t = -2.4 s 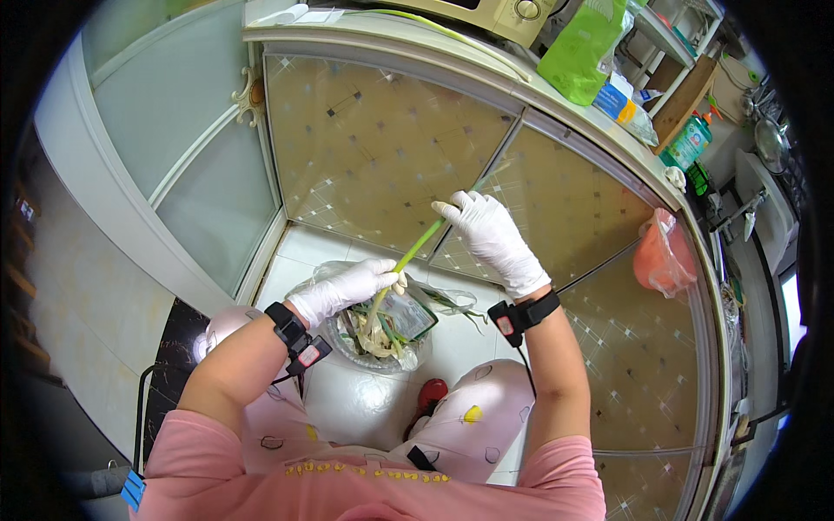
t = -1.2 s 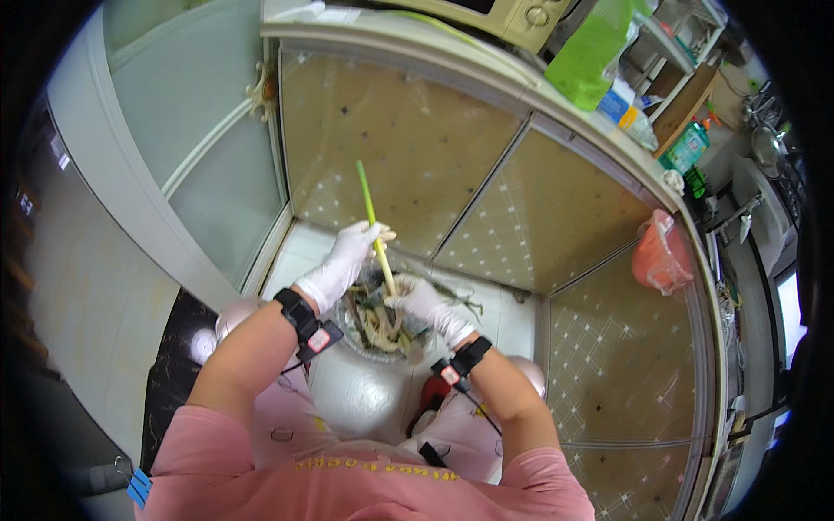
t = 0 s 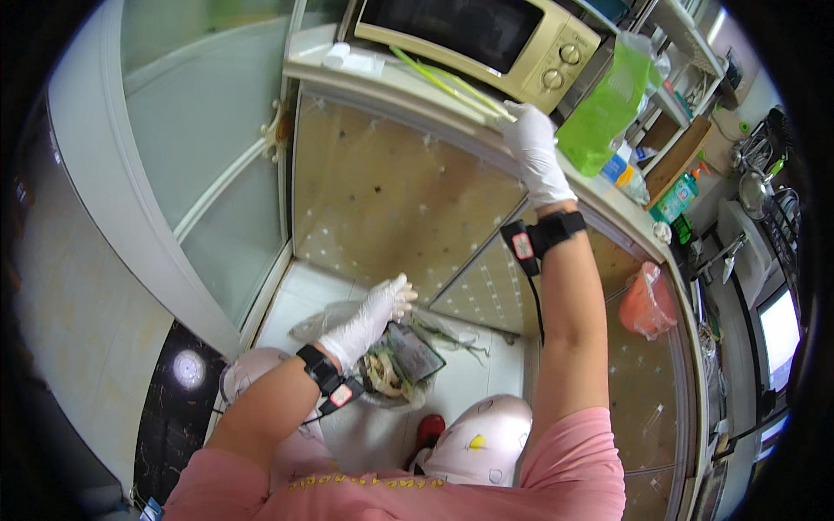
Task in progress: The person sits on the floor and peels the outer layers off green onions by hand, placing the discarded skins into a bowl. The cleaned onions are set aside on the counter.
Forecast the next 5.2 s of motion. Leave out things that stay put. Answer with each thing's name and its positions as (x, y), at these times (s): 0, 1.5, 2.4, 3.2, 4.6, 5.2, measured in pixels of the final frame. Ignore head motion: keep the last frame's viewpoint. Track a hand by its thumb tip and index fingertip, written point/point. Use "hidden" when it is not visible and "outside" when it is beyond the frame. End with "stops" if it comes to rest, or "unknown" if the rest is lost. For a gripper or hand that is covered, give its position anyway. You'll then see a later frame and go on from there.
trimmed green onion: (456, 82) (564, 186) stops
green onion with long leaves: (437, 333) (419, 300) (485, 282) (517, 286) (412, 294) (401, 298)
clear plastic bag: (440, 335) (416, 305) (440, 310) (429, 319) (472, 340) (472, 340)
left hand: (402, 274)/(409, 287) (402, 282)/(410, 270) (397, 284)/(406, 267) (393, 277)/(399, 260) (409, 305)/(414, 298) (409, 308)/(408, 297)
right hand: (497, 118)/(507, 103) (436, 292)/(438, 286) (527, 246)/(531, 231) (632, 231)/(631, 211) (409, 332)/(406, 321) (400, 309)/(406, 305)

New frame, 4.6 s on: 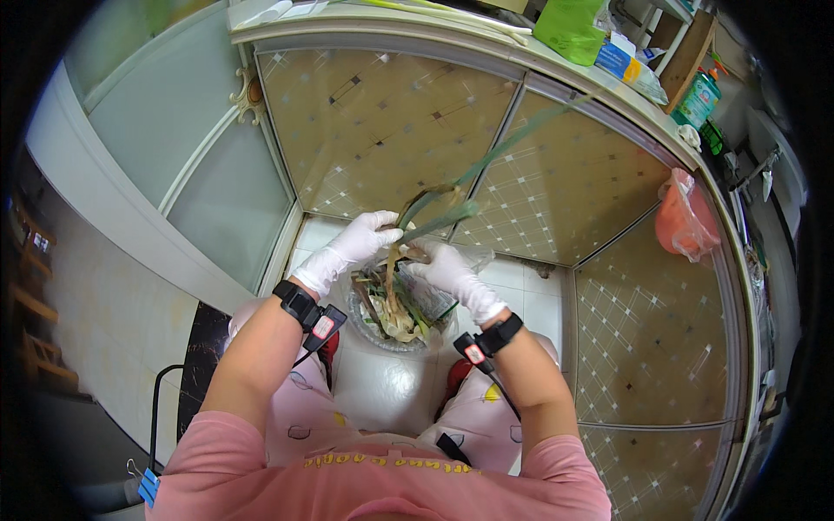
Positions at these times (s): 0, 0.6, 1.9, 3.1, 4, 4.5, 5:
green onion with long leaves: (404, 221) (395, 229) (371, 220) (375, 225) (362, 219) (370, 211) (367, 211)
left hand: (402, 234)/(409, 227) (401, 237)/(402, 226) (379, 224)/(378, 227) (378, 231)/(380, 235) (368, 219)/(371, 222) (395, 253)/(395, 248) (394, 255)/(396, 251)
right hand: (406, 263)/(403, 252) (398, 241)/(406, 237) (408, 276)/(409, 272) (390, 248)/(400, 247) (415, 301)/(422, 287) (396, 275)/(399, 264) (399, 277)/(408, 267)

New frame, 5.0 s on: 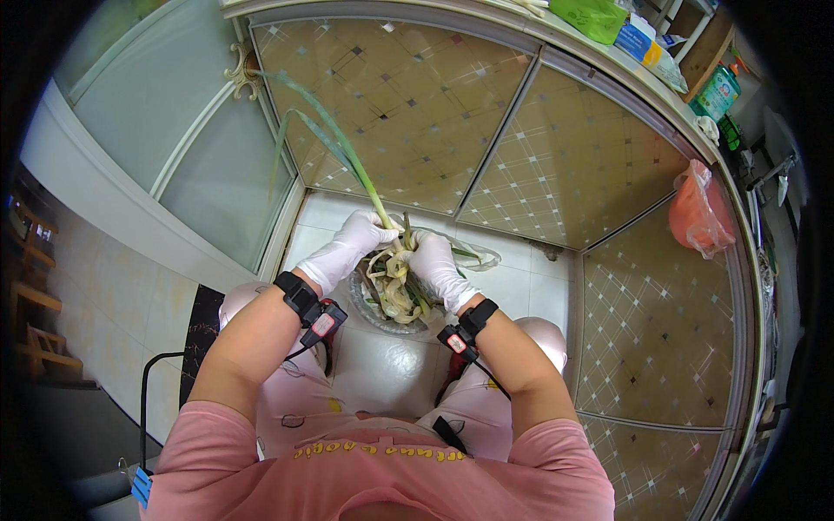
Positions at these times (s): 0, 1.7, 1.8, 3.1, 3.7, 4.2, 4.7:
green onion with long leaves: (369, 188) (347, 177) (347, 177) (331, 168) (333, 178) (329, 178) (335, 159)
left hand: (396, 234)/(399, 230) (387, 207)/(387, 203) (387, 205)/(387, 201) (394, 221)/(394, 220) (395, 230)/(397, 230) (391, 234)/(394, 233) (387, 224)/(390, 222)
right hand: (402, 257)/(411, 246) (404, 263)/(410, 272) (406, 264)/(411, 272) (398, 263)/(411, 265) (402, 274)/(410, 265) (407, 283)/(414, 272) (410, 268)/(409, 253)

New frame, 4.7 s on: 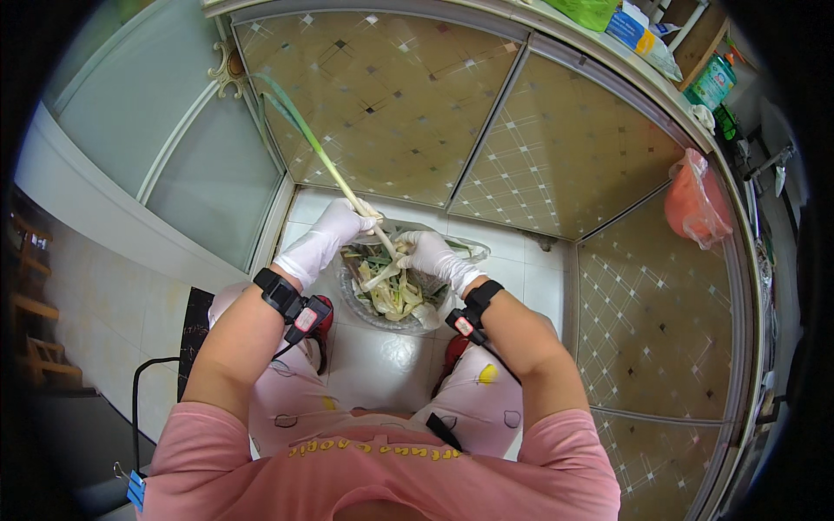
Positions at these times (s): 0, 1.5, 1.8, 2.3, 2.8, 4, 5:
green onion with long leaves: (322, 155) (303, 166) (299, 169) (295, 175) (287, 171) (368, 148) (376, 138)
left hand: (375, 218)/(378, 217) (358, 194)/(360, 198) (357, 193)/(359, 198) (359, 191)/(362, 198) (356, 185)/(359, 192) (372, 177)/(381, 177) (380, 189)/(387, 184)
right hand: (401, 263)/(399, 248) (404, 259)/(400, 242) (399, 258)/(399, 252) (403, 249)/(406, 251) (406, 258)/(410, 259) (389, 247)/(377, 247) (385, 242)/(377, 248)

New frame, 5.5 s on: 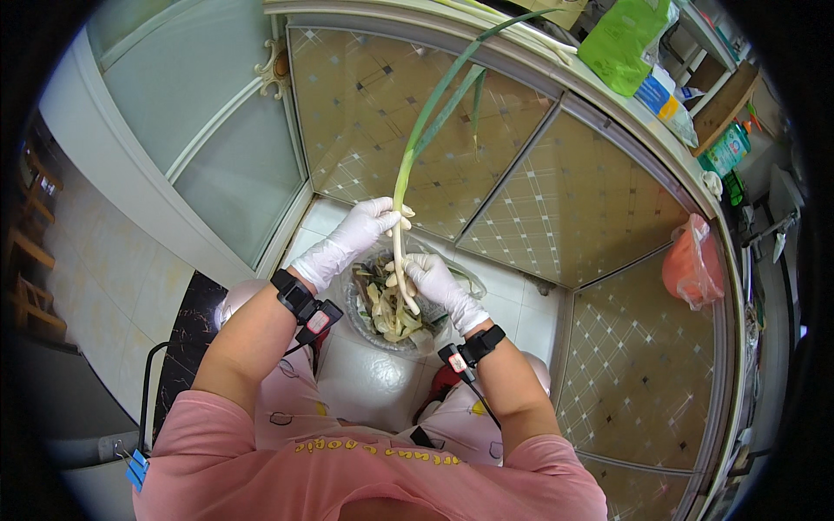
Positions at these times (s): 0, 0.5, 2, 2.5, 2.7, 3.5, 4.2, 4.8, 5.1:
green onion with long leaves: (404, 169) (388, 172) (345, 157) (345, 159) (345, 158) (397, 181) (433, 201) (426, 205) (427, 214)
left hand: (401, 216)/(409, 213) (400, 223)/(406, 210) (386, 207)/(384, 193) (385, 206)/(385, 191) (386, 207)/(384, 192) (400, 215)/(402, 205) (419, 247)/(422, 235) (416, 254)/(414, 242) (413, 260)/(411, 246)
right hand: (404, 261)/(391, 270) (418, 259)/(408, 268) (412, 278)/(403, 277) (412, 277)/(402, 278) (413, 278)/(402, 278) (404, 273)/(400, 267) (431, 217)/(427, 209) (430, 228)/(429, 229) (428, 237)/(430, 238)

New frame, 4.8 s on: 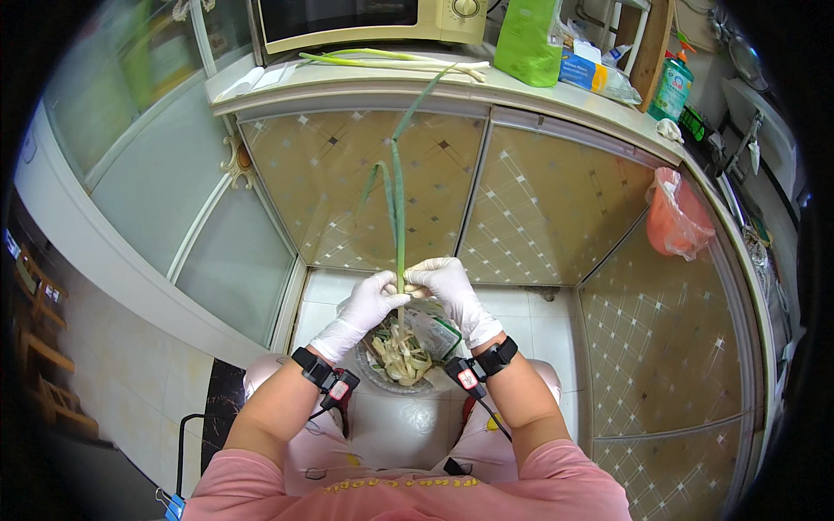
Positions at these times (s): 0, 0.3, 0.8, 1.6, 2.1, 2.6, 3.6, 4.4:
green onion with long leaves: (400, 254) (405, 262) (408, 266) (399, 264) (404, 266) (406, 264) (382, 261) (353, 261)
left hand: (405, 300)/(400, 290) (404, 307)/(399, 294) (405, 307)/(401, 295) (403, 302)/(395, 294) (402, 298)/(404, 289) (400, 295)/(404, 287) (393, 281)/(404, 275) (379, 264)/(390, 273)
right hand: (408, 274)/(408, 275) (410, 282)/(412, 283) (410, 279)/(414, 281) (404, 286)/(406, 285) (410, 279)/(413, 280) (410, 271)/(401, 270) (420, 277)/(413, 280) (407, 291)/(404, 302)

